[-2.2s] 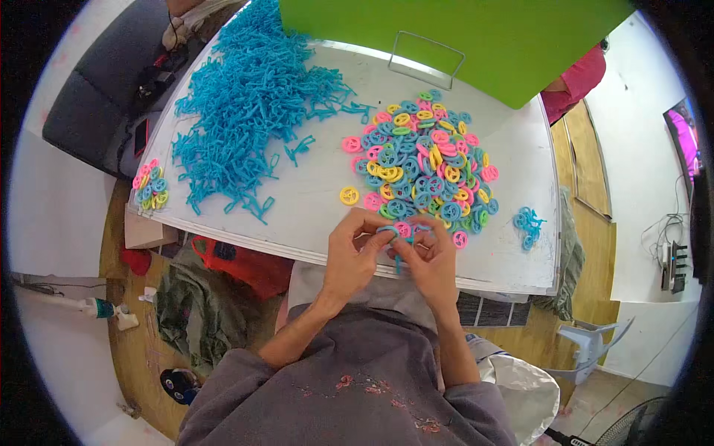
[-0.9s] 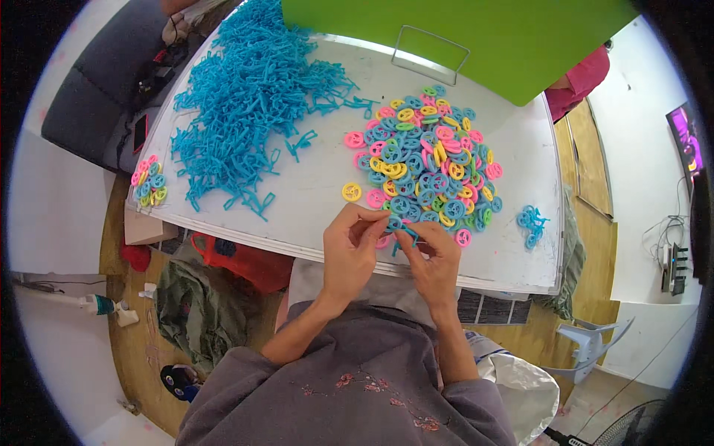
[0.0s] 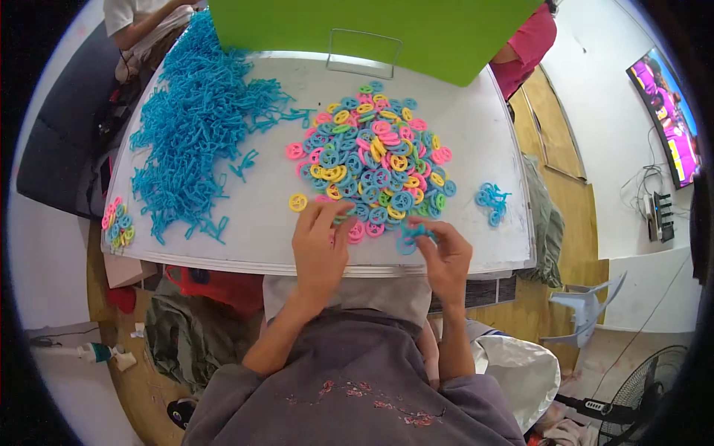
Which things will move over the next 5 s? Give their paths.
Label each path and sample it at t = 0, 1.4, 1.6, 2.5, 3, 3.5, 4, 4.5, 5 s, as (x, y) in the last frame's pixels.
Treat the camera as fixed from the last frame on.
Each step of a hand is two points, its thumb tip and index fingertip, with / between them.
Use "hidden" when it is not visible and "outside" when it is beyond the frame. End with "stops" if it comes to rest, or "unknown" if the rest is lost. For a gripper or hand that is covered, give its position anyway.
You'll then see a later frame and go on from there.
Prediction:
blue plastic toy bike frame: (419, 232) (398, 227) (398, 226) (399, 229) (492, 195) (490, 187) stops
blue plastic wheel: (345, 214) (376, 220) (376, 222) (376, 219) (476, 194) (478, 167) stops
blue plastic toy bike frame: (243, 164) (243, 164) (243, 164) (243, 164) (241, 167) (300, 179) (421, 231) (437, 209) (419, 212)
blue plastic wheel: hidden hidden hidden hidden hidden hidden hidden (394, 182) (388, 210)
left hand: (356, 221)/(352, 205) (364, 219)/(364, 210) (365, 220)/(368, 210) (359, 218)/(365, 207) (281, 183)/(266, 156) (307, 185)/(295, 164) (392, 220)/(391, 197) (380, 190)/(384, 179) (379, 215)/(387, 192)
right hand: (409, 244)/(412, 229) (391, 234)/(390, 225) (391, 230)/(392, 224) (391, 227)/(395, 221) (495, 203)/(495, 199) (482, 193)/(498, 178) (408, 231)/(416, 219) (427, 209)/(421, 207) (413, 210)/(408, 207)

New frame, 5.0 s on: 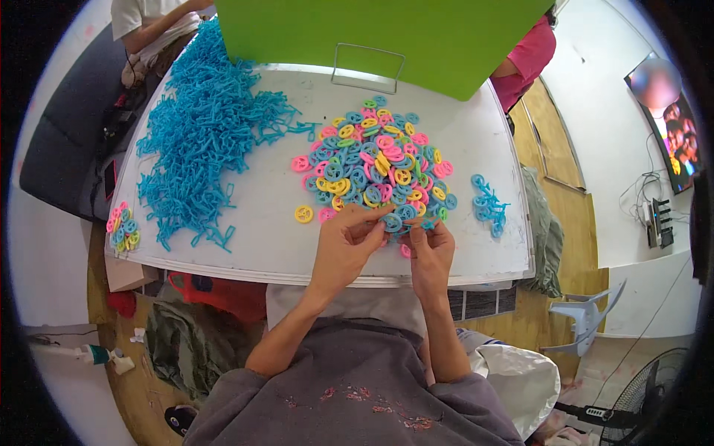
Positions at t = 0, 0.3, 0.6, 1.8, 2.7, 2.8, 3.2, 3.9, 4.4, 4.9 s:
blue plastic toy bike frame: (421, 224) (414, 223) (413, 226) (407, 233) (399, 231) (399, 233) (397, 241) (408, 233) (412, 212) (395, 220)
blue plastic wheel: (392, 222) (394, 225) (388, 224) (385, 229) (386, 230) (386, 232) (380, 239) (396, 240) (404, 214) (390, 232)
blue plastic wheel: hidden hidden hidden hidden hidden hidden hidden (353, 200) (357, 195) (372, 212)
left hand: (383, 227)/(391, 205) (383, 228)/(390, 206) (380, 226)/(388, 204) (366, 227)/(382, 215) (366, 226)/(378, 221) (368, 230)/(378, 225) (380, 240)/(381, 213) (354, 209)/(353, 198) (356, 200)/(355, 186) (375, 217)/(374, 201)
right hand: (415, 222)/(410, 219) (410, 218)/(407, 211) (405, 222)/(414, 205) (393, 232)/(396, 227) (396, 233)/(402, 227) (395, 235)/(402, 229) (395, 241)/(403, 235) (404, 243)/(406, 219) (402, 225)/(412, 195) (392, 229)/(396, 210)

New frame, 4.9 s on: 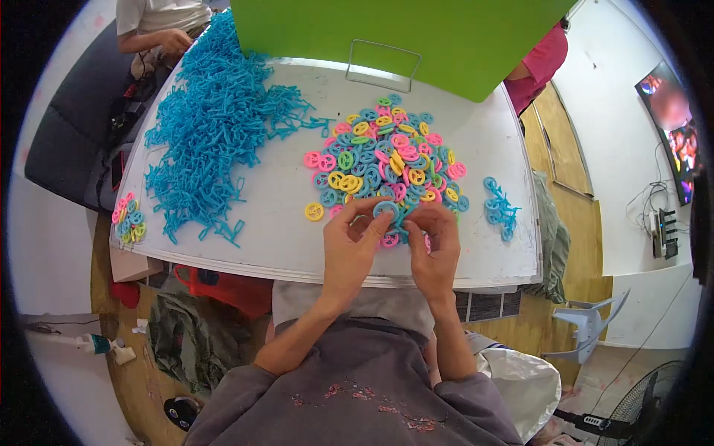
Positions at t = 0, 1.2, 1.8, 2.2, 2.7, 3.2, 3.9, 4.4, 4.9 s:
blue plastic toy bike frame: (411, 221) (415, 232) (412, 241) (408, 227) (402, 230) (401, 228) (456, 226) (502, 207) (498, 209)
blue plastic wheel: (403, 232) hidden hidden (407, 247) (392, 254) (394, 246) (449, 247) hidden hidden
blue plastic wheel: (386, 212) (385, 224) (386, 233) (388, 225) (388, 220) (387, 222) (442, 225) (483, 212) (479, 212)
blue plastic toy bike frame: hidden hidden hidden hidden hidden hidden hidden (238, 181) (269, 185)
left hand: (389, 217)/(388, 201) (381, 222)/(387, 213) (385, 232)/(385, 228) (382, 224)/(386, 221) (381, 221)/(389, 205) (378, 218)/(387, 206) (363, 225)/(363, 201) (250, 192)/(246, 181) (257, 183)/(260, 173)
right hand: (405, 229)/(410, 210) (414, 238)/(413, 228) (417, 246)/(404, 237) (401, 236)/(401, 227) (397, 227)/(403, 218) (399, 227)/(407, 219) (458, 226)/(460, 214) (505, 211)/(507, 195) (430, 229)/(433, 219)

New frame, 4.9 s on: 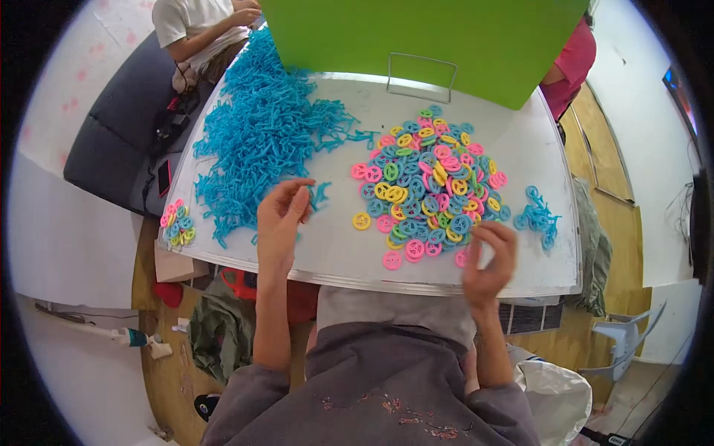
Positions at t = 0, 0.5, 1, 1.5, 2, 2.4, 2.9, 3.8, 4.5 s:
blue plastic toy bike frame: (316, 195) (418, 254) (435, 251) (434, 246) (429, 247) (425, 246) (422, 246) (426, 241) (449, 252)
blue plastic wheel: hidden (373, 206) (368, 204) (405, 240) (406, 241) (409, 236) (408, 237) (410, 238) (429, 259)
left hand: (304, 194)/(307, 184) (399, 247)/(409, 239) (369, 206)/(367, 188) (403, 237)/(404, 228) (402, 237)/(400, 235) (401, 236)/(402, 229) (397, 234)/(401, 228) (394, 235)/(400, 228) (422, 238)/(419, 222)
right hand: (470, 238)/(472, 228) (415, 260)/(423, 240) (430, 252)/(435, 231) (429, 249)/(433, 224) (421, 249)/(424, 226) (419, 250)/(423, 230) (417, 247)/(422, 236) (421, 248)/(421, 238) (449, 255)/(450, 240)

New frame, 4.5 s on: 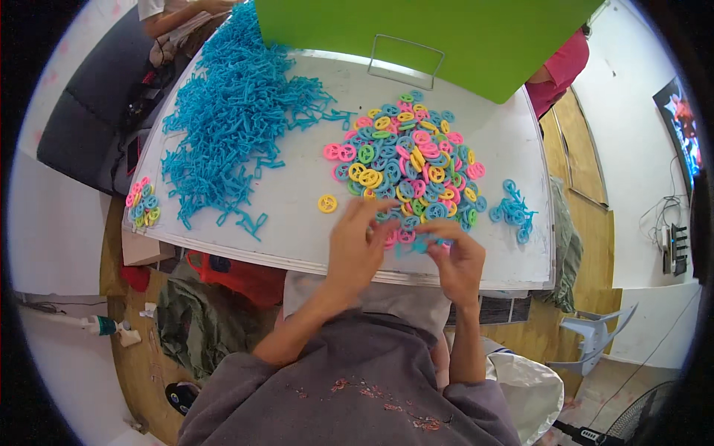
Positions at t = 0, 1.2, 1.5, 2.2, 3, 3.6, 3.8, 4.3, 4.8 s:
blue plastic toy bike frame: (426, 242) (431, 218) (417, 222) (416, 222) (416, 218) (416, 217) (416, 220) (424, 227) (520, 213)
blue plastic wheel: hidden (387, 195) (386, 213) (395, 219) (396, 219) (396, 214) (396, 216) (398, 227) (502, 216)
left hand: (399, 225)/(397, 209) (379, 198)/(386, 184) (384, 214)/(391, 198) (385, 217)/(395, 202) (379, 215)/(394, 206) (373, 215)/(392, 199) (376, 212)/(389, 202) (392, 231)/(399, 210) (287, 171)/(286, 159)
right hand: (426, 245)/(428, 230) (419, 220)/(423, 210) (415, 227)/(418, 217) (406, 227)/(412, 220) (406, 223)/(406, 216) (405, 220)/(408, 220) (406, 223)/(411, 221) (425, 234)/(427, 224) (535, 201)/(543, 197)

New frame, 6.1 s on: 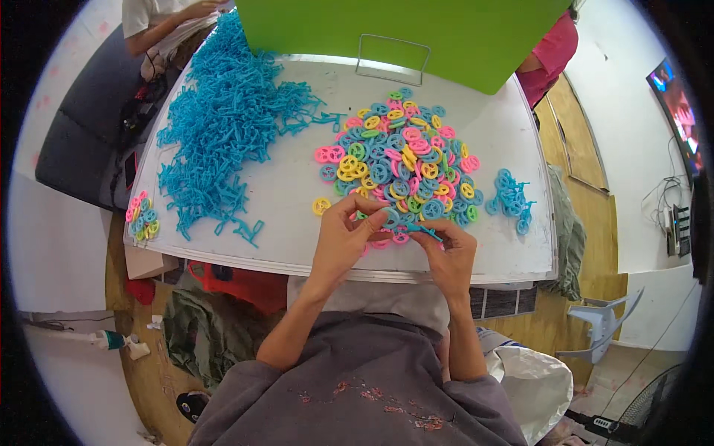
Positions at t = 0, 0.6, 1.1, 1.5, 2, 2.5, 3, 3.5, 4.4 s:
blue plastic toy bike frame: (419, 229) (444, 232) (440, 222) (448, 227) (424, 233) (402, 241) (398, 242) (407, 236) (412, 235)
blue plastic wheel: (389, 219) (302, 210) (135, 215) hidden hidden hidden hidden hidden hidden
yellow plastic wheel: (321, 206) (321, 206) (321, 206) (321, 206) (324, 213) (372, 226) (371, 229) (382, 232) (384, 229)
left hand: (385, 213)/(386, 207) (291, 206)/(286, 201) (131, 212)/(131, 213) (159, 216)/(157, 209) (320, 211)/(319, 203) (369, 224)/(367, 219) (372, 224)/(369, 221) (377, 228)/(380, 223) (378, 231)/(381, 222)
right hand: (415, 235)/(418, 225) (430, 232)/(434, 226) (431, 223)/(435, 217) (433, 226)/(438, 219) (414, 238)/(420, 229) (397, 244)/(398, 235) (394, 246)/(396, 237) (396, 239)/(398, 233) (404, 240)/(410, 231)

